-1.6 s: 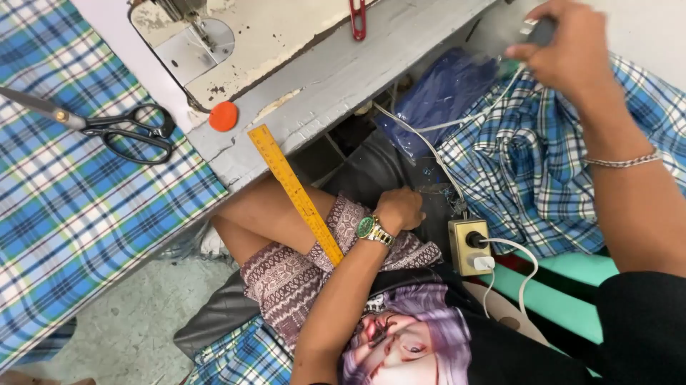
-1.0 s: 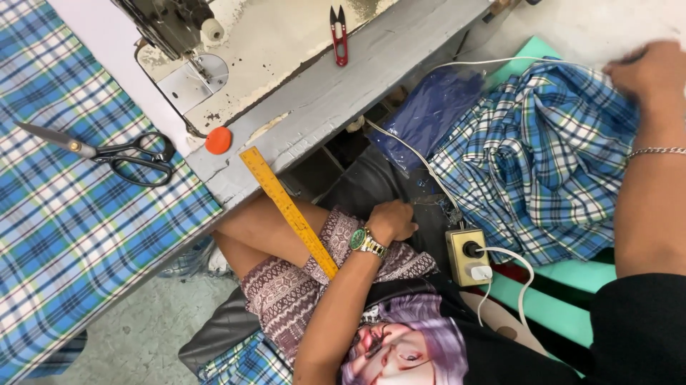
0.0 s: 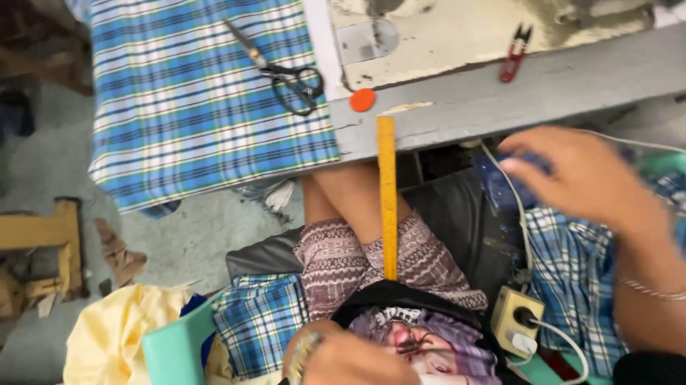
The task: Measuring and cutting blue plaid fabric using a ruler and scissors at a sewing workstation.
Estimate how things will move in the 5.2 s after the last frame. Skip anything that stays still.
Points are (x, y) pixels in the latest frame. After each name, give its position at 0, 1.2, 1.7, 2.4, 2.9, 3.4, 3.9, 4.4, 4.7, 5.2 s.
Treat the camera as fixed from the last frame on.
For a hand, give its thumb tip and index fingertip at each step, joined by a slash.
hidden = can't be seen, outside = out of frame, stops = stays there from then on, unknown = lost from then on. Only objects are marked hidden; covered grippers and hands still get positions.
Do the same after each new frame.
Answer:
yellow ruler: (388, 199) (316, 171) (481, 123) (454, 83) stops
large black tailor's scissors: (273, 71) (273, 71) (273, 71) (273, 71) (273, 75) (439, 132) (541, 33) (536, 31) stops
left hand: outside (279, 148)/(290, 157) (291, 125)/(284, 121) (296, 135)/(287, 127) (299, 140)/(290, 132) (300, 137)/(292, 130) (301, 135)/(293, 131) (295, 135)/(290, 132) (297, 137)/(290, 132) (315, 150)/(287, 132)
right hand: (507, 164)/(500, 148) (345, 238)/(343, 247) (491, 171)/(488, 166) (331, 136)/(327, 117) (299, 94)/(309, 77) (461, 163)/(445, 148) (541, 64)/(558, 50) (369, 186)/(362, 169) (337, 181)/(334, 159) (332, 170)/(332, 164)

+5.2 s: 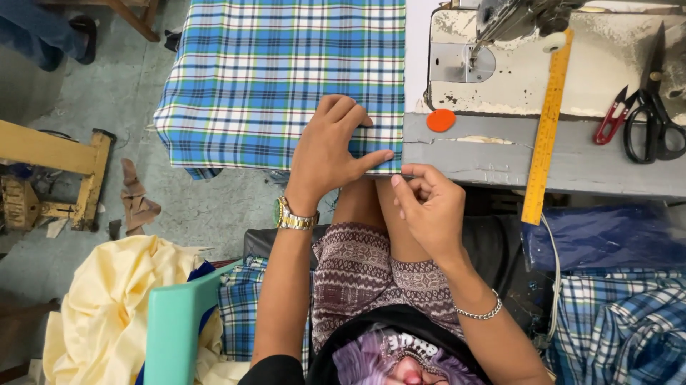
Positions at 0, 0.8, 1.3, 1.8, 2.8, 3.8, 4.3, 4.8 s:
yellow ruler: (548, 126) (548, 126) (548, 126) (548, 126) (401, 214) (387, 235) stops
left hand: (388, 154)/(367, 129) (389, 151)/(376, 123) (386, 158)/(376, 127) (393, 168)/(378, 136) (391, 184)/(384, 133) (392, 185)/(384, 150) stops
right hand: (398, 179)/(399, 173) (403, 189)/(402, 163) (400, 194)/(389, 180) (606, 216)/(596, 220) (397, 301)/(392, 311) (376, 325)/(376, 334) stops

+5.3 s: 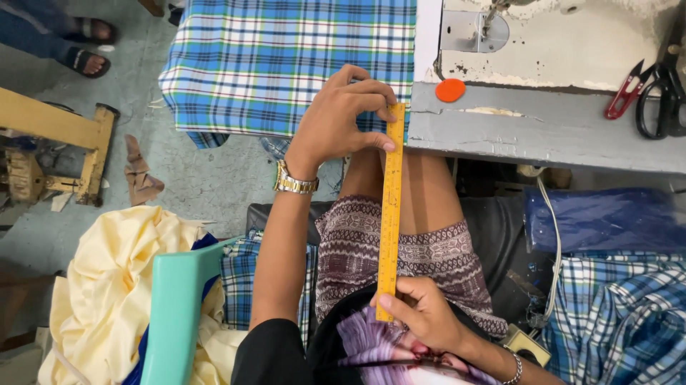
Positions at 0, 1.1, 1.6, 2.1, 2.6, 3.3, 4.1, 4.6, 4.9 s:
yellow ruler: (390, 212) (392, 142) (392, 135) (393, 123) (396, 92) (396, 56) (395, 61) (395, 68) (395, 73)
left hand: (394, 154)/(387, 126) (396, 155)/(395, 113) (396, 153)/(393, 116) (394, 153)/(391, 115) (400, 155)/(387, 114) (398, 152)/(387, 111) (401, 154)/(385, 115) (400, 154)/(388, 110) (399, 154)/(389, 111)
right hand: (380, 299)/(371, 306) (379, 222)/(380, 238) (378, 215)/(377, 231) (378, 201)/(377, 218) (387, 179)/(380, 200) (383, 154)/(381, 176) (393, 159)/(379, 180) (393, 162)/(384, 186) (392, 166)/(383, 191)

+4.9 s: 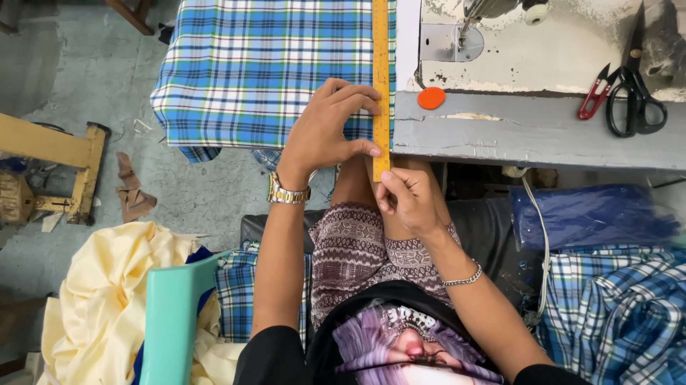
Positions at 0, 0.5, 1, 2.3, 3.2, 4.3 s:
yellow ruler: (381, 81) (380, 83) (380, 84) (380, 85) (384, 88) (382, 101)
round orange tailor's chalk: (431, 98) (431, 98) (431, 98) (431, 98) (437, 89) outside
right hand: (382, 170)/(375, 196) (382, 173)/(374, 198) (381, 173)/(373, 198) (381, 175)/(373, 201) (434, 89)/(444, 87) outside

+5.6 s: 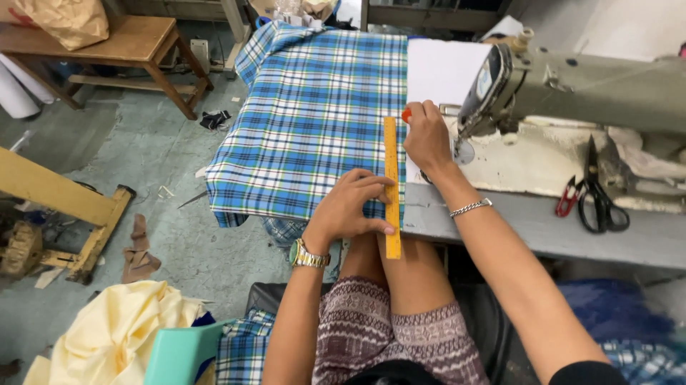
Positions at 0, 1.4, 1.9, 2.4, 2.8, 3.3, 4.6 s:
yellow ruler: (391, 187) (461, 240) (542, 241) (581, 192) (581, 192) (581, 192) (572, 189)
round orange tailor's chalk: (407, 114) (499, 197) stops
right hand: (413, 119)/(407, 111) (509, 306)/(490, 328) (587, 312)/(560, 318) (517, 322)/(500, 316) outside outside (540, 263)/(544, 235)

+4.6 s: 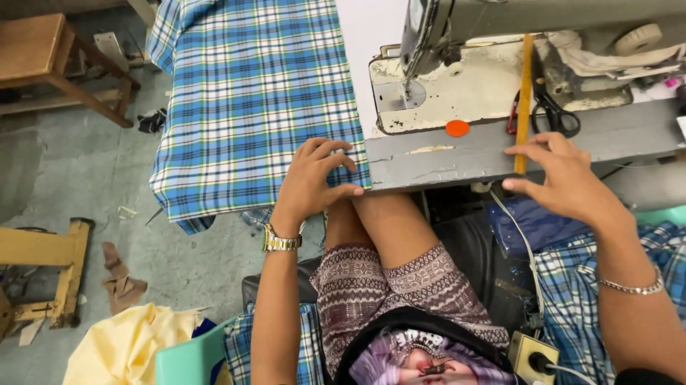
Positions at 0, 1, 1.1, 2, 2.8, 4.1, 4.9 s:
large black tailor's scissors: (542, 94) (561, 135) (535, 169) (397, 247) (381, 255) (369, 244) (368, 240)
right hand: (507, 183)/(506, 155) (566, 142)/(569, 143) (550, 193)/(537, 189) (415, 285)/(399, 244) (405, 273)/(376, 259) (372, 263)/(363, 246) (361, 258)/(363, 242)

